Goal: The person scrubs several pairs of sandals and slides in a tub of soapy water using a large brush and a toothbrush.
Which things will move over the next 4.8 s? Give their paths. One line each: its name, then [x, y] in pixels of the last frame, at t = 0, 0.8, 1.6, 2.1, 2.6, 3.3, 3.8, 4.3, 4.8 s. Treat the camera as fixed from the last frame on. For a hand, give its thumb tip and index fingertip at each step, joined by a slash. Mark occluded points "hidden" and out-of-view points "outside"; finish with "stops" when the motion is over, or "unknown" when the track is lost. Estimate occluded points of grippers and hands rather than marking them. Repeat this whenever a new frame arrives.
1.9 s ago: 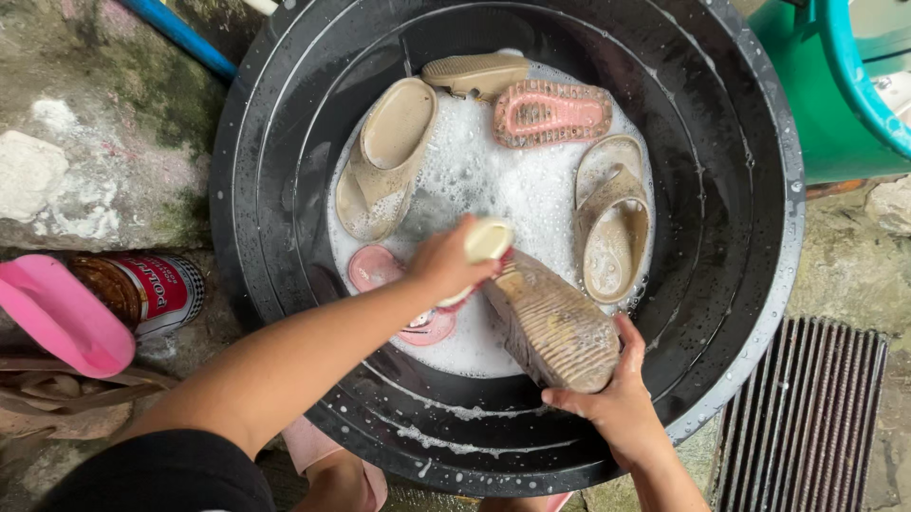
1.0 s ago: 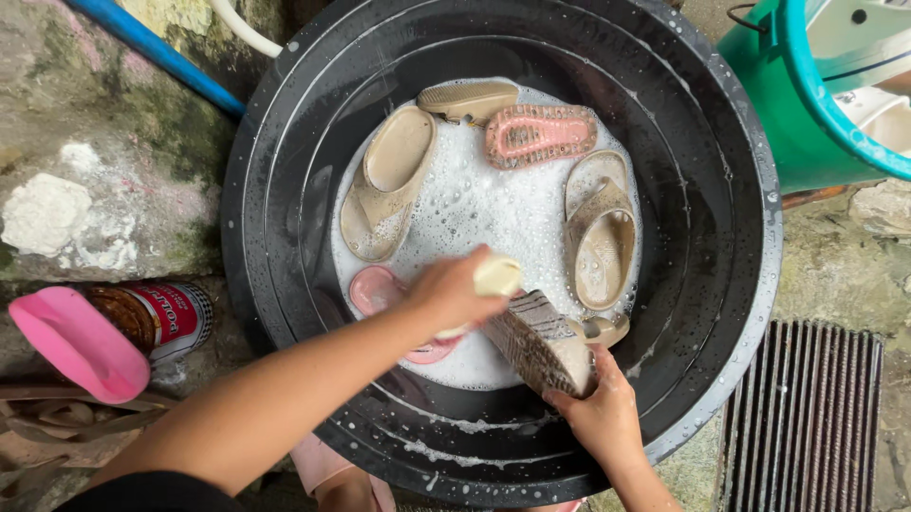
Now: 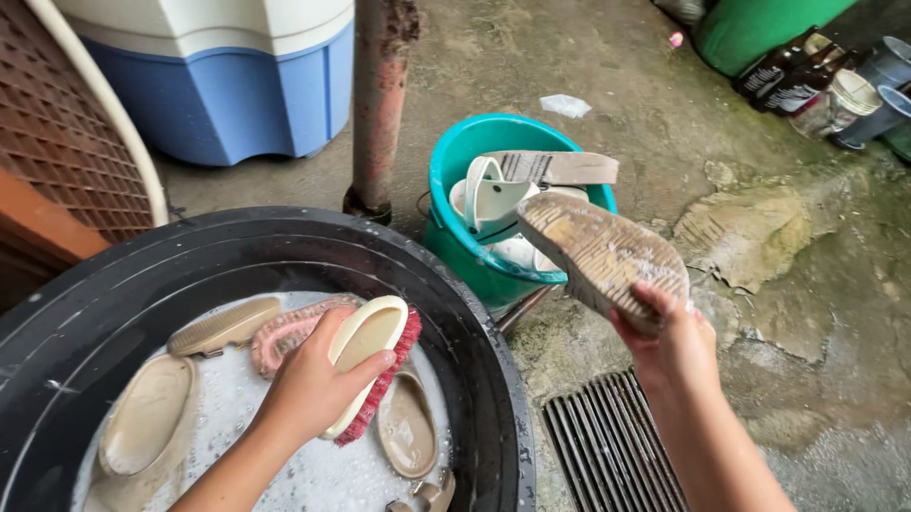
cream scrub brush with red bristles: [373, 363] [375, 369] [341, 401] [341, 401] [341, 401] [341, 401] [341, 401] [341, 401] [353, 422]
beige slide with striped strap: [604, 259] [576, 220] [525, 232] stops
beige thong sandal: [406, 415] [406, 415] [406, 415] [406, 415] [382, 378] [372, 379] [387, 395] [404, 386] [395, 395]
left hand: [390, 358]/[366, 318] [391, 369]/[368, 326] [295, 483]/[289, 436] outside/[303, 498] [368, 503]/[358, 441] [334, 469]/[327, 424] [298, 383]/[277, 355] [365, 401]/[363, 410] [430, 446]/[412, 402]
right hand: [646, 288]/[647, 281] [531, 236]/[588, 215] [418, 464]/[417, 385] [416, 447]/[443, 379] [416, 441]/[462, 377] [461, 361]/[421, 377] [460, 420]/[455, 413] [481, 423]/[471, 406] [465, 417]/[460, 391]

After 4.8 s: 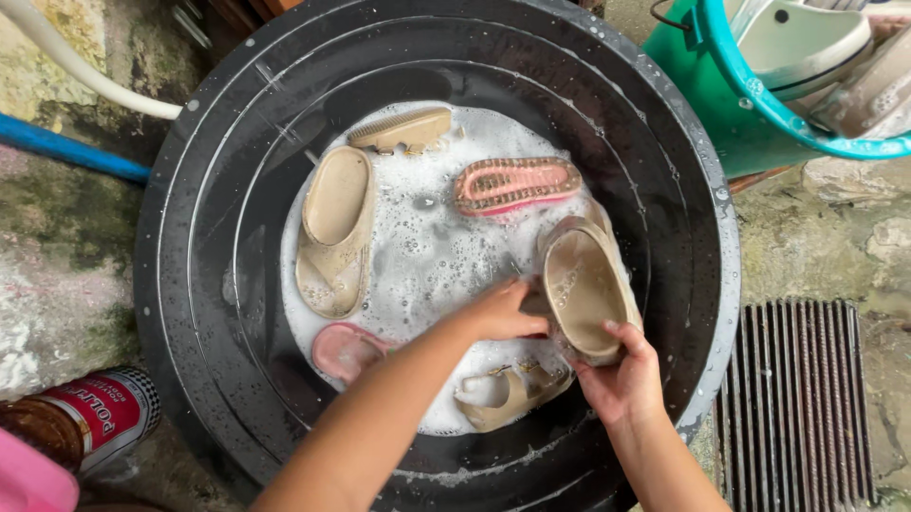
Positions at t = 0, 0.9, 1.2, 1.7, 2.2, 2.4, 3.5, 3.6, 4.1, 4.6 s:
cream scrub brush with red bristles: [499, 286] [513, 337] [562, 375] [486, 315] [492, 298] [547, 343] [409, 248] [424, 252] [477, 294] [502, 299]
beige thong sandal: [587, 284] [543, 382] [488, 320] [526, 377] [527, 372] [538, 378] [519, 353] [520, 355] [528, 364] [530, 375]
left hand: [551, 331]/[539, 279] [502, 360]/[510, 319] [598, 407]/[556, 368] [536, 323]/[500, 313] [534, 308]/[498, 294] [583, 361]/[546, 332] [469, 257]/[442, 258] [479, 245]/[456, 252] [525, 291]/[493, 287] [554, 303]/[519, 295]
right hand: [610, 322]/[605, 291] [561, 405]/[567, 352] [564, 397]/[560, 362] [569, 411]/[561, 359] [570, 406]/[567, 358] [569, 406]/[577, 358] [566, 409]/[571, 354] [567, 413]/[567, 355] [572, 415]/[572, 363] [560, 408]/[566, 359]

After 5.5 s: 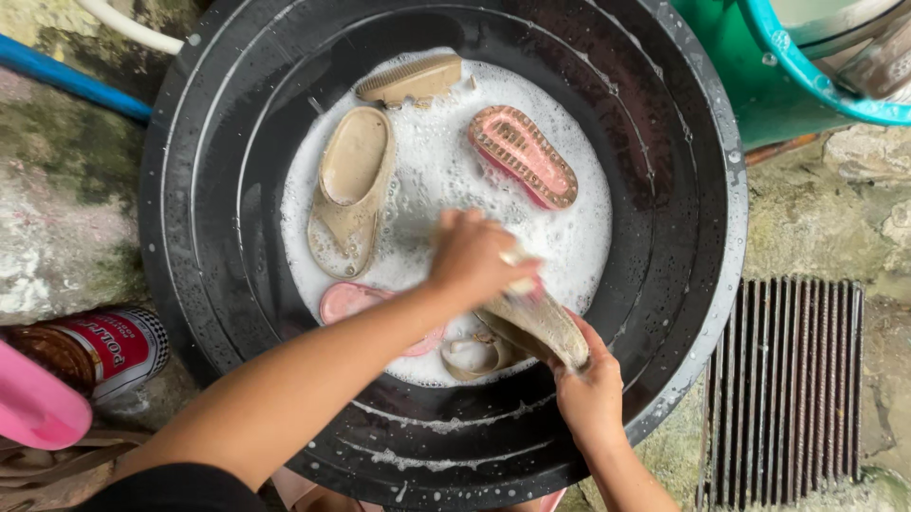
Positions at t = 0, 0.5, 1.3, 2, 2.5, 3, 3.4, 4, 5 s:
cream scrub brush with red bristles: [510, 270] [443, 224] [567, 230] [499, 265] [484, 274] [480, 242] [467, 243] [455, 269] [617, 293]
beige thong sandal: [532, 321] [524, 326] [539, 292] [539, 261] [538, 240] [509, 262] [486, 281] [489, 281] [524, 264]
left hand: [546, 267]/[513, 261] [485, 208]/[458, 221] [551, 275]/[560, 196] [487, 314]/[503, 226] [476, 313]/[487, 222] [471, 290]/[473, 202] [463, 288]/[451, 197] [459, 313]/[440, 221] [589, 341]/[600, 264]
right hand: [551, 357]/[561, 314] [578, 363]/[568, 330] [504, 290]/[583, 210] [471, 311]/[512, 238] [489, 284]/[532, 216] [442, 298]/[482, 217] [443, 316]/[475, 239] [451, 329]/[481, 237] [607, 338]/[613, 308]

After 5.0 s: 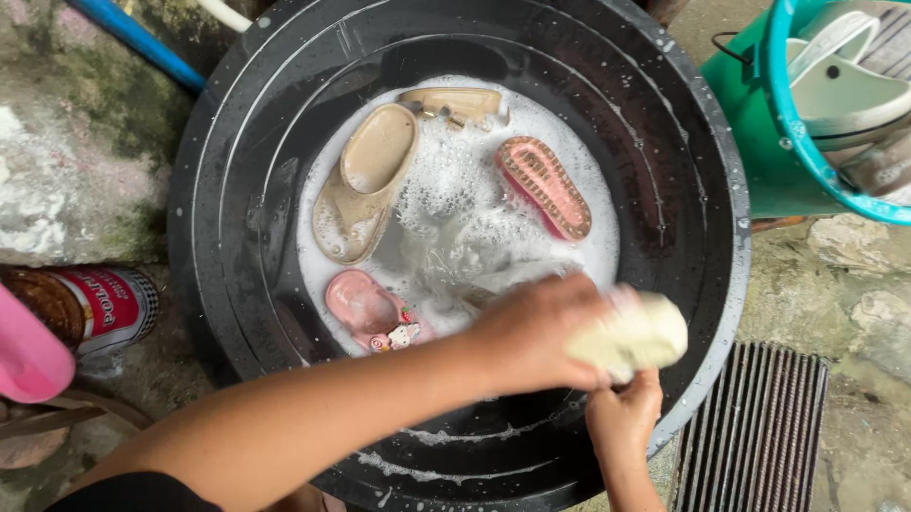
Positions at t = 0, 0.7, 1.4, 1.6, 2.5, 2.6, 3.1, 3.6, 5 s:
cream scrub brush with red bristles: [626, 337] [505, 320] [490, 332] [603, 370] [564, 321] [545, 301] [475, 264] [478, 254] [426, 246]
beige thong sandal: [534, 292] [574, 338] [564, 337] [540, 308] [532, 311] [546, 333] [540, 333] [536, 334] [519, 314]
left hand: [591, 379]/[615, 306] [510, 358]/[515, 296] [474, 360]/[506, 312] [562, 402]/[589, 343] [569, 356]/[555, 303] [553, 331]/[545, 285] [492, 289]/[475, 257] [505, 273]/[488, 235] [446, 250]/[424, 207]
right hand: [603, 378]/[613, 350] [611, 365]/[652, 348] [600, 374]/[664, 339] [597, 365]/[665, 341] [564, 357]/[578, 339] [571, 358]/[571, 337] [565, 368]/[576, 350] [561, 369]/[575, 346] [522, 276]/[526, 253]

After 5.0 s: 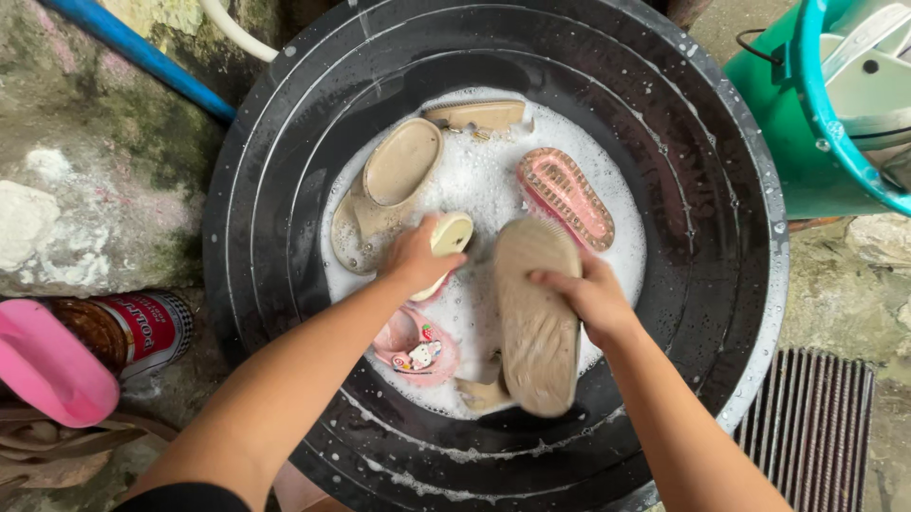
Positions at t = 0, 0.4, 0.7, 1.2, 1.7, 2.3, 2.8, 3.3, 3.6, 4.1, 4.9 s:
cream scrub brush with red bristles: [443, 250] [573, 232] [574, 257] [509, 187] [598, 169] [538, 112] [504, 307] [571, 277] [566, 324] [588, 372] [508, 320]
beige thong sandal: [538, 316] [553, 328] [558, 298] [537, 290] [522, 319] [531, 295] [624, 307] [577, 334] [566, 318] [556, 302] [552, 319]
left hand: [463, 254]/[439, 212] [578, 270]/[567, 191] [575, 302]/[580, 219] [536, 206]/[505, 145] [607, 221]/[575, 132] [561, 148]/[523, 85] [511, 336]/[517, 286] [575, 315]/[567, 260] [566, 354]/[591, 310] [576, 406]/[588, 358] [508, 353]/[541, 305]
right hand: [539, 277]/[543, 255] [551, 290]/[572, 263] [551, 287]/[560, 260] [529, 302]/[545, 271] [528, 298]/[546, 251] [545, 303]/[569, 253] [658, 321]/[660, 292] [588, 370]/[624, 328] [592, 380]/[604, 346] [595, 362]/[581, 348] [588, 380]/[567, 365]

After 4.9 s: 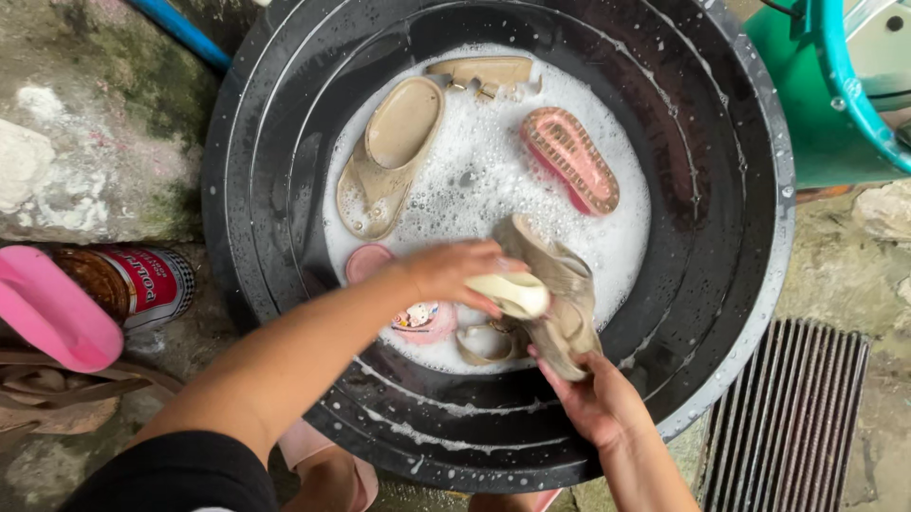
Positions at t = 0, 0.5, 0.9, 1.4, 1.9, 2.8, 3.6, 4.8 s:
cream scrub brush with red bristles: [505, 293] [451, 211] [524, 255] [544, 273] [565, 301] [511, 275] [482, 253] [510, 149]
beige thong sandal: [551, 294] [573, 287] [536, 319] [544, 314] [527, 294] [541, 314] [540, 311] [588, 284]
left hand: [505, 326]/[540, 278] [455, 243]/[455, 190] [540, 286]/[541, 233] [541, 309]/[549, 252] [563, 335]/[567, 277] [524, 303]/[526, 249] [485, 276]/[488, 232] [506, 291]/[491, 252]
right hand: [585, 356]/[565, 341] [585, 348]/[603, 319] [563, 350]/[570, 329] [561, 352]/[572, 331] [564, 357]/[579, 330] [566, 346]/[567, 332] [573, 348]/[581, 331] [613, 345]/[625, 327]

